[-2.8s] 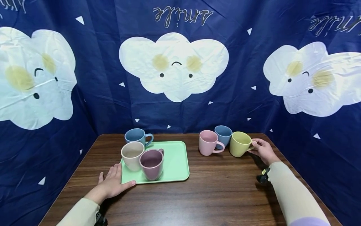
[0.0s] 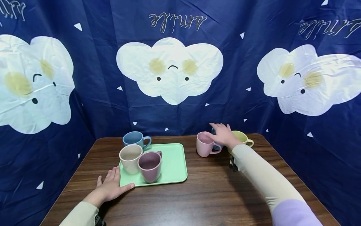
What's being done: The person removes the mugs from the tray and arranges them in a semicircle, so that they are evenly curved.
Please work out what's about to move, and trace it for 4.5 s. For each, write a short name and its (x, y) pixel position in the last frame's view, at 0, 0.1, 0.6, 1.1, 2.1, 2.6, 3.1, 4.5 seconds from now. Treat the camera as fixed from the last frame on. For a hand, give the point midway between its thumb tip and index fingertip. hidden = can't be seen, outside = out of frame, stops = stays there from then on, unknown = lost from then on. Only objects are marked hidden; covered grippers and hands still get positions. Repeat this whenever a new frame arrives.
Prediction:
purple mug: (149, 167) (149, 167) (149, 167) (149, 167) (149, 167) (149, 167) (150, 166) (186, 155)
right hand: (203, 128) (199, 131) (195, 138) (197, 136) (164, 140) (151, 151) (152, 154) (190, 146)

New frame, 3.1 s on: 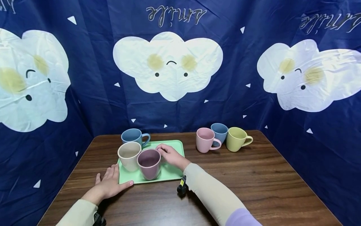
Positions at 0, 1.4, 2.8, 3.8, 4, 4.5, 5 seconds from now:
purple mug: (149, 164) (185, 153) (231, 150) (249, 150) (251, 151) (252, 152) (254, 150)
right hand: (151, 152) (189, 143) (239, 145) (259, 149) (261, 150) (261, 151) (263, 150)

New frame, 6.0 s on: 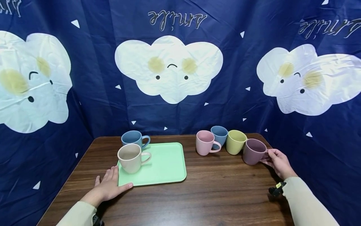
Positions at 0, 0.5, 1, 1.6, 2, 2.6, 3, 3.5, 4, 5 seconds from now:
right hand: (264, 152) (263, 153) (263, 151) (255, 133) (235, 123) (203, 122) (186, 124) (169, 131) (153, 142) (136, 154)

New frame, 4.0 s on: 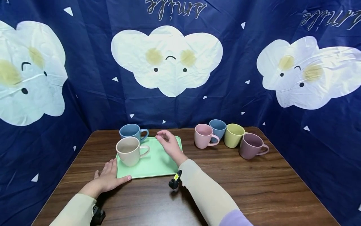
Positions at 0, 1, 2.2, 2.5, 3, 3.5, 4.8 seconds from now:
beige mug: (128, 151) (128, 151) (139, 150) (146, 150) (161, 150) (176, 150) (223, 154)
right hand: (152, 136) (135, 148) (146, 146) (153, 145) (168, 146) (184, 148) (231, 154)

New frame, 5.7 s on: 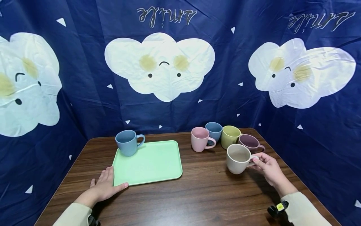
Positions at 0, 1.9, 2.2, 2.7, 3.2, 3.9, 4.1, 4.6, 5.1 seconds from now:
beige mug: (238, 158) (247, 161) stops
right hand: (248, 159) (257, 163) (257, 163) (266, 139) (233, 118) (170, 118) (161, 121) (145, 132) (140, 134)

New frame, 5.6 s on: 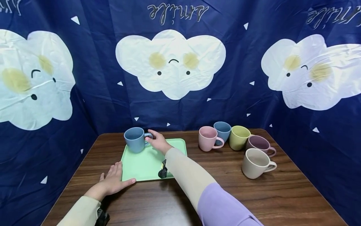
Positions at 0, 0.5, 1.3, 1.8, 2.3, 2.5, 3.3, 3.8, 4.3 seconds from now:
blue mug: (135, 139) (133, 140) (138, 139) (147, 137) (163, 137) (170, 137) (194, 147) (205, 149) (216, 155)
right hand: (141, 134) (139, 139) (145, 137) (154, 134) (170, 135) (178, 136) (201, 146) (214, 149) (226, 157)

